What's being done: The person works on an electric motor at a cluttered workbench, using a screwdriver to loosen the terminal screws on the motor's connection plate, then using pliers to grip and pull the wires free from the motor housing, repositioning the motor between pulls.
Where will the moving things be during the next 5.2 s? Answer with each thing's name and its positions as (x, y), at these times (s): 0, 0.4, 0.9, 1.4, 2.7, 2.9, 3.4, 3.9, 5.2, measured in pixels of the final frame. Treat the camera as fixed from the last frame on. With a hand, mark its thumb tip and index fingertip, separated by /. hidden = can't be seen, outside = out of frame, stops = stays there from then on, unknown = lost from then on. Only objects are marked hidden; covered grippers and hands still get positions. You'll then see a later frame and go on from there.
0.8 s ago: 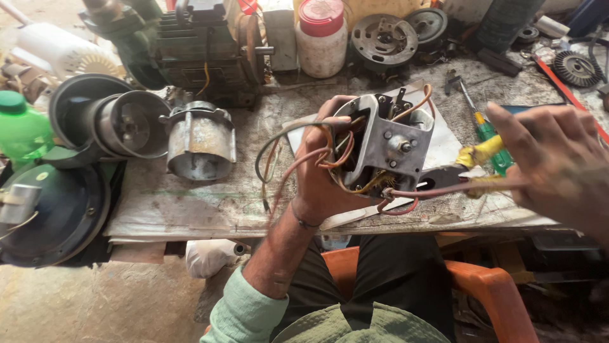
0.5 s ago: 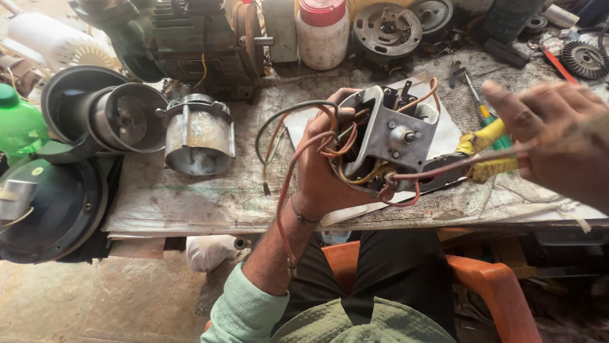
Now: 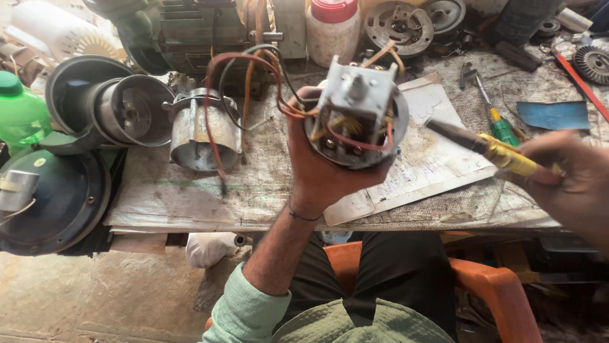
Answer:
small electric motor with wires: (355, 116) (350, 110) (373, 123) (383, 126) (390, 132) (388, 130) (377, 124) (359, 117) (333, 113)
yellow-handled pliers: (485, 147) (488, 155) (473, 161) (471, 165) (467, 167) (463, 165) (457, 167) (440, 170) (515, 164)
left hand: (388, 164)/(323, 101) (383, 156)/(322, 95) (395, 171)/(341, 100) (398, 173)/(344, 93) (398, 181)/(359, 109) (395, 178)/(356, 102) (403, 158)/(347, 101) (389, 151)/(328, 107) (358, 143)/(322, 92)
right hand: (501, 172)/(521, 146) (517, 192)/(510, 170) (525, 179)/(505, 165) (531, 162)/(498, 124) (514, 166)/(488, 116) (507, 164)/(480, 121) (502, 174)/(479, 132) (484, 199)/(468, 148) (513, 207)/(536, 201)

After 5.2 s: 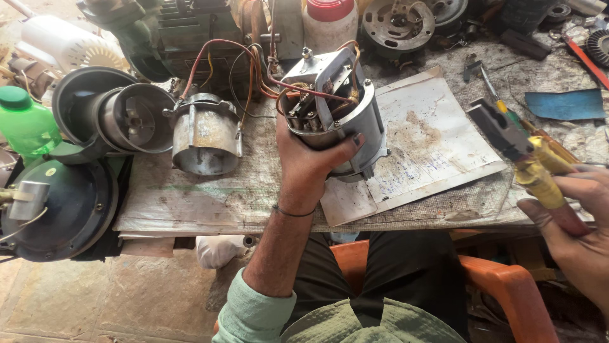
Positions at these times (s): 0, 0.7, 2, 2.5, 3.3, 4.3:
small electric motor with wires: (333, 112) (375, 137) (364, 145) (376, 136) (379, 156) (396, 165)
yellow-handled pliers: (525, 157) (497, 155) (479, 137) (471, 128) (498, 140) (510, 152)
left hand: (359, 142)/(321, 91) (386, 198)/(350, 105) (393, 194)/(336, 111) (407, 176)/(350, 109) (385, 216)/(350, 124) (395, 221)/(373, 129)
right hand: (525, 202)/(549, 194) (521, 194)/(523, 169) (532, 161)/(510, 102) (524, 154)/(511, 102) (568, 137)/(533, 77) (564, 142)/(557, 102)

